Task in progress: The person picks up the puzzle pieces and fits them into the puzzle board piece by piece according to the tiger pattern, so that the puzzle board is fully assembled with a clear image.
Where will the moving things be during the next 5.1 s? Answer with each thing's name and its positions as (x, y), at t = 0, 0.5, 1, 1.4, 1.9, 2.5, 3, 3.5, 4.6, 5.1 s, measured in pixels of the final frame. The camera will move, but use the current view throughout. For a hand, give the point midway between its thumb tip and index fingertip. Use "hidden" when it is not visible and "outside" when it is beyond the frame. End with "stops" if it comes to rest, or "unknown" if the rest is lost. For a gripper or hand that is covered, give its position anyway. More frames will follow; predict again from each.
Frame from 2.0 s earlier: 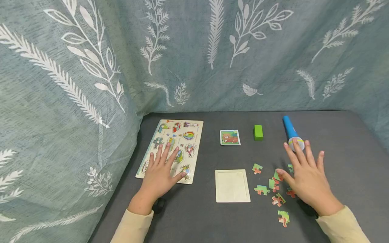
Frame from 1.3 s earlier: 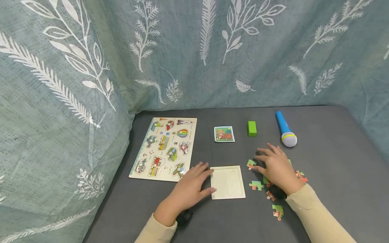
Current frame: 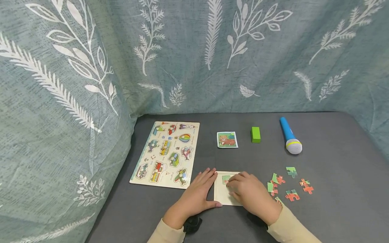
green and red corner puzzle piece: (278, 180) (278, 180) (276, 179) (277, 179) (245, 177) (240, 191) stops
green and teal corner puzzle piece: (292, 171) (292, 171) (292, 171) (292, 171) (292, 171) (292, 171) (292, 171) (292, 171) (238, 179) (239, 176)
right hand: (219, 187) (216, 189) (264, 175) (263, 176) (235, 173) (230, 186) (232, 191) (249, 184) (230, 178) (245, 186)

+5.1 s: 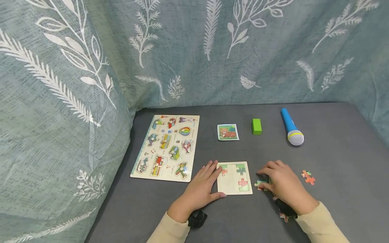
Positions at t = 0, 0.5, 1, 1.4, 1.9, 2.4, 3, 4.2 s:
green two-tab edge puzzle piece: (261, 184) (255, 170) (230, 169) stops
green and red edge puzzle piece: (277, 181) (277, 181) hidden hidden hidden (277, 184) (268, 178) (229, 182)
right hand: (246, 178) (246, 171) (224, 165) (228, 170) (232, 175) (266, 181) (256, 176) (219, 176)

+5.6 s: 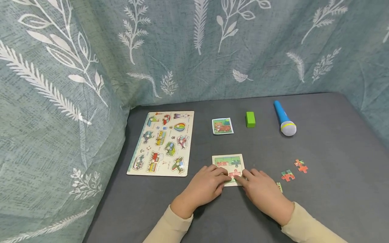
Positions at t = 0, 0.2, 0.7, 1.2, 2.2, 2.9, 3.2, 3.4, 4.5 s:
orange, white and green edge puzzle piece: hidden hidden hidden (274, 188) (244, 170) (226, 165) (219, 169) stops
left hand: (219, 180) (220, 181) (220, 180) (221, 180) (213, 169) (205, 166) (203, 167) (207, 170) (209, 173)
right hand: (231, 181) (231, 182) (232, 182) (255, 187) (237, 169) (220, 162) (213, 166) (213, 167) (258, 198)

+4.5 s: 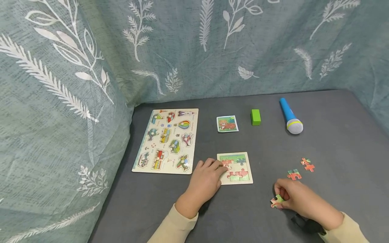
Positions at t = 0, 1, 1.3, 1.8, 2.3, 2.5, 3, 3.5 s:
light green and pink corner puzzle piece: (277, 201) (234, 167) (226, 173) (227, 176) stops
red and teal edge puzzle piece: (294, 175) (294, 175) (294, 175) (294, 175) (294, 175) (286, 175) (268, 176) (240, 165)
left hand: (214, 171) (214, 170) (210, 168) (215, 182) stops
right hand: (264, 197) (227, 163) (220, 171) (230, 183) (236, 179) (265, 174) (260, 176) (233, 162)

